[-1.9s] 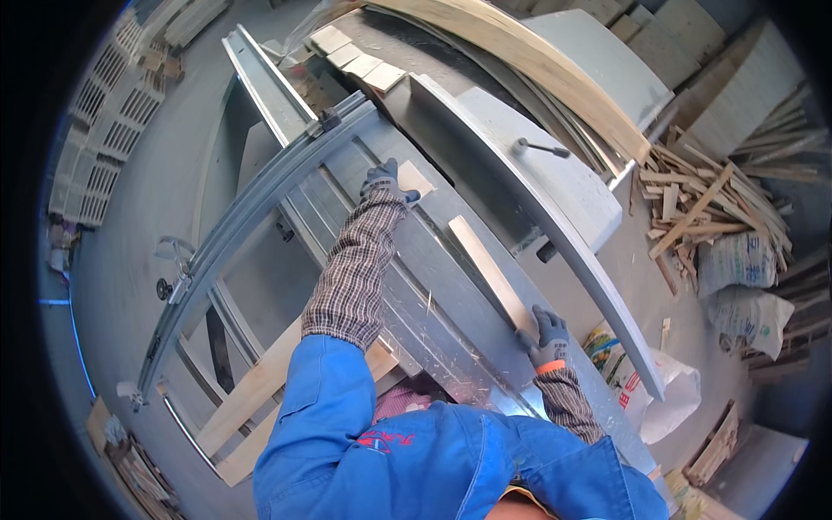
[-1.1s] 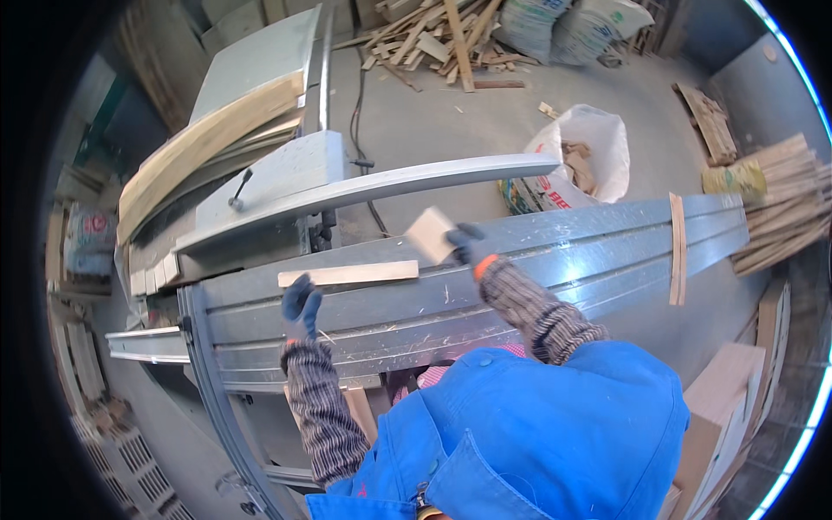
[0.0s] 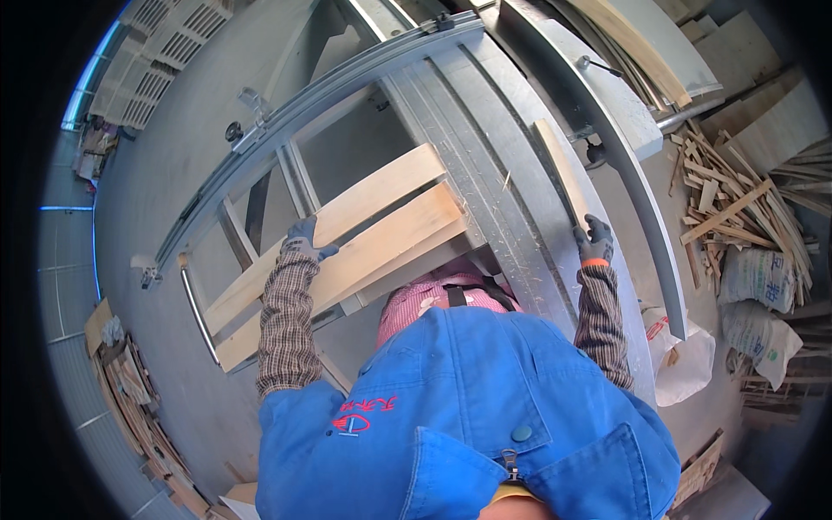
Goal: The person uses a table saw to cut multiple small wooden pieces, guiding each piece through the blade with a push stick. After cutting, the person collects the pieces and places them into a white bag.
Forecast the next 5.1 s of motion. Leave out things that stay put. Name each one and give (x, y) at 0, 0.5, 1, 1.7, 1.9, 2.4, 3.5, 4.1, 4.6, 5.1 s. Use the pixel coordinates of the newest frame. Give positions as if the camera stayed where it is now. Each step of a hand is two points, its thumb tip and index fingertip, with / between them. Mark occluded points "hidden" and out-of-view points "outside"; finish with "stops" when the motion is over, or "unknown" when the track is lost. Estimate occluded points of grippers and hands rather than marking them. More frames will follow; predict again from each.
wooden push stick: (562, 175) (563, 171) (581, 181) (568, 181) (563, 173) (564, 167) (564, 167) (564, 167) (572, 176) (565, 134)
long wooden plank: (322, 226) (319, 222) (314, 181) (373, 108) (384, 70) (270, 29) (386, 137) (381, 119) (404, 100) (397, 88)
sliding saw table with crosscut fence: (491, 175) (491, 175) (491, 175) (491, 175) (491, 175) (491, 175) (491, 175) (491, 175) (491, 175) (484, 150)
left hand: (333, 251)/(315, 219) (318, 250)/(304, 211) (315, 213)/(309, 174) (383, 132)/(366, 95) (396, 87)/(383, 57) unknown
right hand: (576, 230)/(587, 217) (576, 220)/(592, 207) (587, 207)/(575, 213) (569, 235)/(586, 220) (556, 221)/(573, 203) (520, 188)/(534, 166) (539, 106)/(542, 112) (566, 174)/(577, 165) (568, 249)/(590, 230) (573, 213)/(584, 202)

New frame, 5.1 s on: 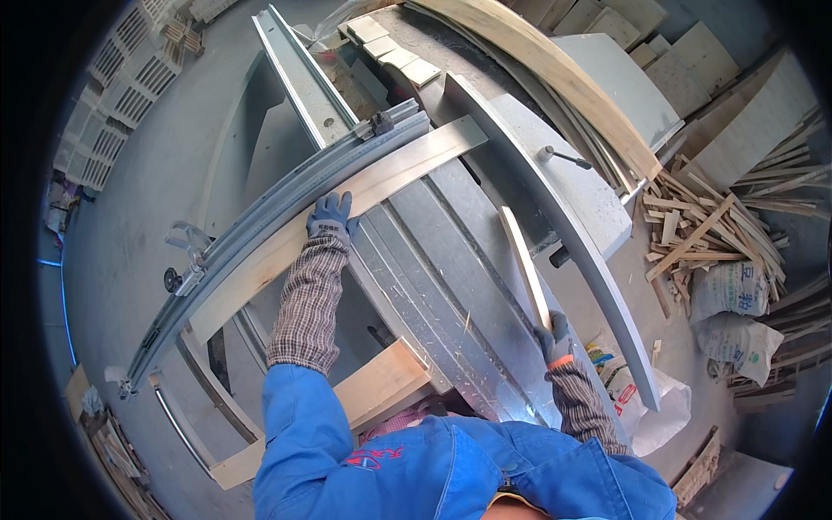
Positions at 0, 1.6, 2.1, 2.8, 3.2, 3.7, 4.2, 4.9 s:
wooden push stick: (526, 268) (475, 164) (498, 217) (503, 232) (510, 235) (497, 193) (490, 180) (464, 143)
long wooden plank: (330, 212) (312, 205) (307, 211) (312, 223) (332, 211) (336, 204) (331, 200) (310, 196)
sliding saw table with crosscut fence: (435, 273) (430, 254) (425, 257) (436, 272) (436, 272) (436, 271) (431, 261) (418, 237)
left hand: (353, 221)/(344, 194) (348, 204)/(335, 171) (348, 206)/(333, 172) (273, 284)/(274, 275) (284, 252)/(290, 253) (299, 249)/(308, 246) (293, 239)/(302, 238) (289, 220)/(293, 222)
right hand: (537, 328)/(548, 312) (498, 208)/(494, 193) (519, 271)/(519, 252) (523, 292)/(522, 271) (526, 290)/(525, 269) (516, 245)/(513, 227) (510, 232)/(506, 215) (488, 200)/(487, 185)

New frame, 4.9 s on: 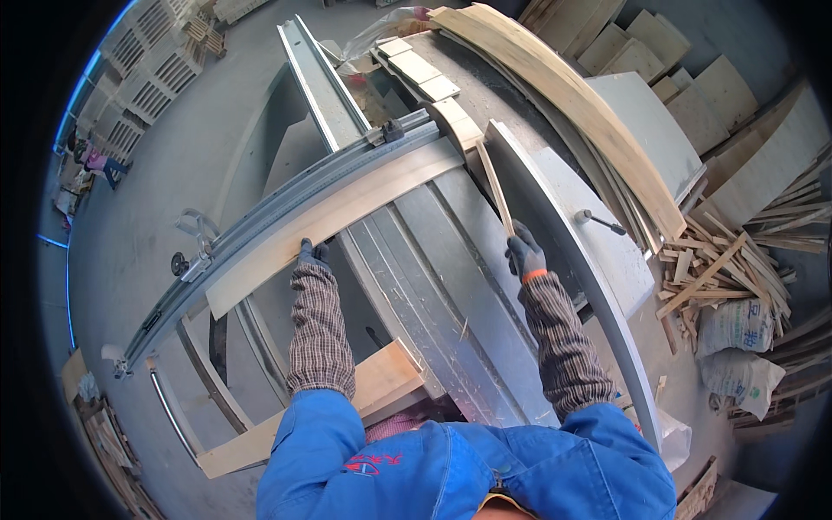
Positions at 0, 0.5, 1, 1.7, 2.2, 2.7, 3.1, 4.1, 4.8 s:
wooden push stick: (495, 188) (528, 243) (531, 271) (517, 237) (522, 230) (509, 211) (478, 185) (497, 240) (475, 218)
long wooden plank: (329, 216) (343, 237) (359, 246) (356, 223) (368, 220) (358, 208) (322, 210) (347, 217) (333, 213)
sliding saw table with crosscut fence: (438, 276) (448, 295) (448, 295) (449, 311) (456, 304) (444, 280) (423, 268) (433, 281) (433, 281)
left hand: (305, 238)/(310, 240) (317, 260)/(320, 261) (328, 273)/(337, 277) (307, 271)/(313, 272) (318, 261)/(326, 262) (308, 250)/(313, 251) (283, 250)/(289, 250) (307, 251)/(311, 251) (302, 248)/(306, 250)
right hand: (511, 242)/(511, 225) (534, 306)/(541, 287) (540, 328)/(543, 308) (533, 294)/(533, 274) (536, 285)/(537, 266) (522, 266)/(524, 249) (494, 234)/(494, 217) (512, 297)/(516, 278) (498, 275)/(499, 260)

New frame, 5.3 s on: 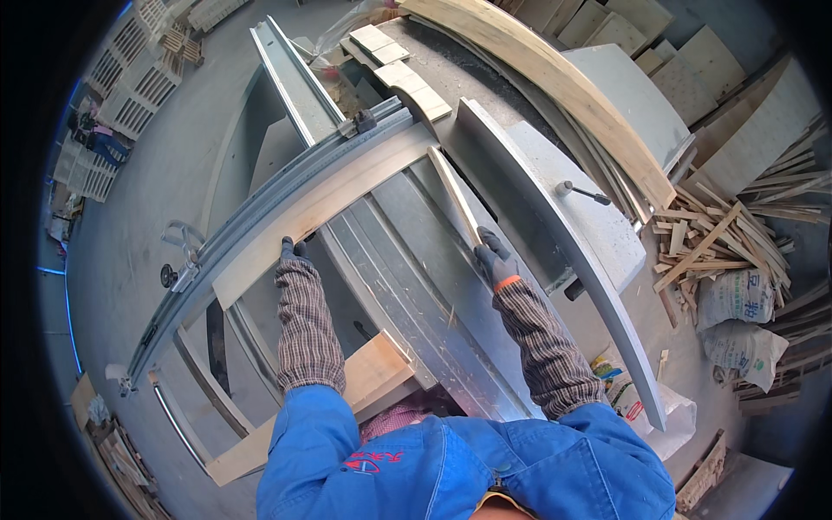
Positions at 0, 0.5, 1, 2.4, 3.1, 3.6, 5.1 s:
wooden push stick: (456, 196) (479, 251) (494, 236) (488, 197) (458, 156) (483, 202) (506, 237)
long wooden plank: (318, 203) (326, 232) (345, 229) (345, 201) (315, 193) (314, 191) (373, 207)
sliding saw table with crosscut fence: (415, 263) (415, 263) (415, 263) (423, 280) (416, 260) (411, 259) (430, 299)
left hand: (279, 246)/(285, 246) (289, 266)/(291, 268) (319, 268)/(325, 275) (354, 221)/(343, 190) (341, 202)/(329, 170) (340, 200)/(326, 166) (384, 226)/(361, 187)
right hand: (474, 249)/(475, 233) (505, 309)/(507, 287) (515, 295)/(516, 273) (510, 252)/(510, 233) (478, 206)/(480, 190) (500, 262)/(504, 244) (526, 297)/(526, 277)

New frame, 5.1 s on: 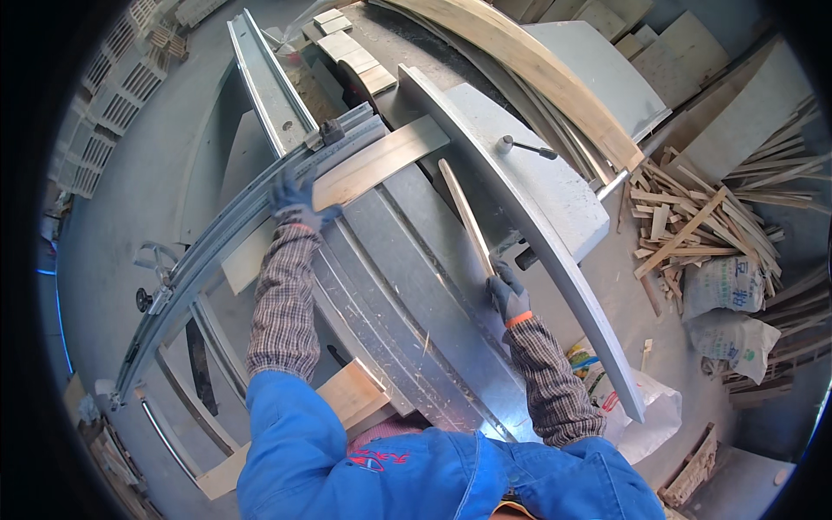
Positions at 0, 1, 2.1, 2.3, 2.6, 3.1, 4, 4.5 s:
wooden push stick: (467, 218) (446, 178) (433, 175) (443, 194) (455, 215) (471, 234) (448, 189) (431, 167)
long wooden plank: (331, 190) (315, 180) (288, 167) (294, 176) (301, 188) (320, 202) (335, 174) (322, 157)
sliding saw table with crosscut fence: (393, 286) (382, 269) (365, 235) (372, 246) (381, 265) (395, 287) (390, 273) (374, 252)
left hand: (342, 209)/(320, 169) (333, 191)/(319, 162) (318, 163)/(303, 142) (323, 171)/(307, 148) (322, 198)/(308, 166) (335, 215)/(329, 185) (357, 184)/(323, 144) (343, 166)/(313, 129)
right hand: (490, 281)/(491, 261) (469, 235)/(471, 216) (452, 232)/(456, 217) (463, 257)/(466, 242) (478, 280)/(481, 261) (496, 301)/(499, 277) (472, 247)/(472, 229) (453, 222)/(456, 207)

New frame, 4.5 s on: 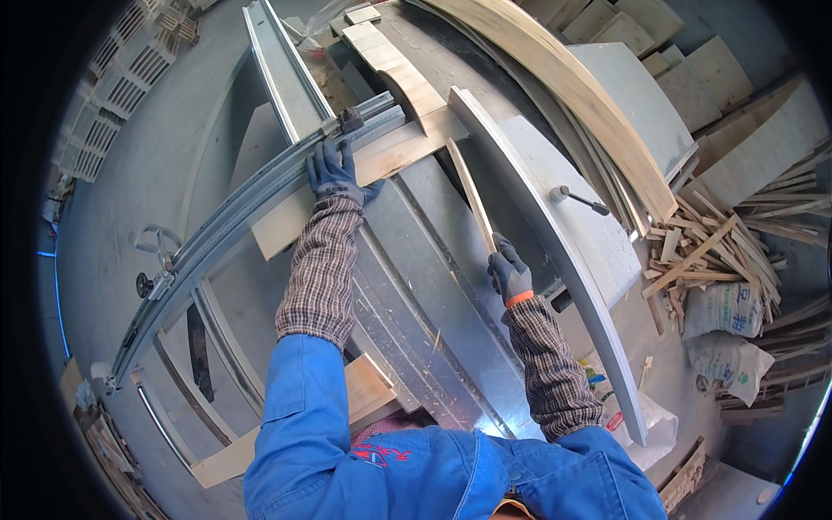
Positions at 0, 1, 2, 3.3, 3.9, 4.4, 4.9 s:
wooden push stick: (472, 195) (484, 222) (506, 255) (466, 179) (480, 197) (493, 226) (501, 253)
long wooden plank: (354, 170) (338, 179) (393, 191) (351, 159) (347, 160) (354, 179) (376, 196)
sliding saw table with crosscut fence: (406, 277) (407, 274) (426, 313) (401, 261) (400, 259) (407, 282) (425, 304)
left hand: (376, 181)/(345, 139) (374, 183)/(343, 136) (405, 209)/(385, 166) (379, 168)/(346, 127) (339, 195)/(317, 159) (339, 218)/(329, 193) (357, 236)/(339, 212)
right hand: (492, 257)/(493, 238) (497, 290)/(501, 270) (522, 321)/(524, 301) (483, 239)/(485, 222) (490, 263)/(496, 244) (502, 297)/(507, 277) (515, 321)/(517, 302)

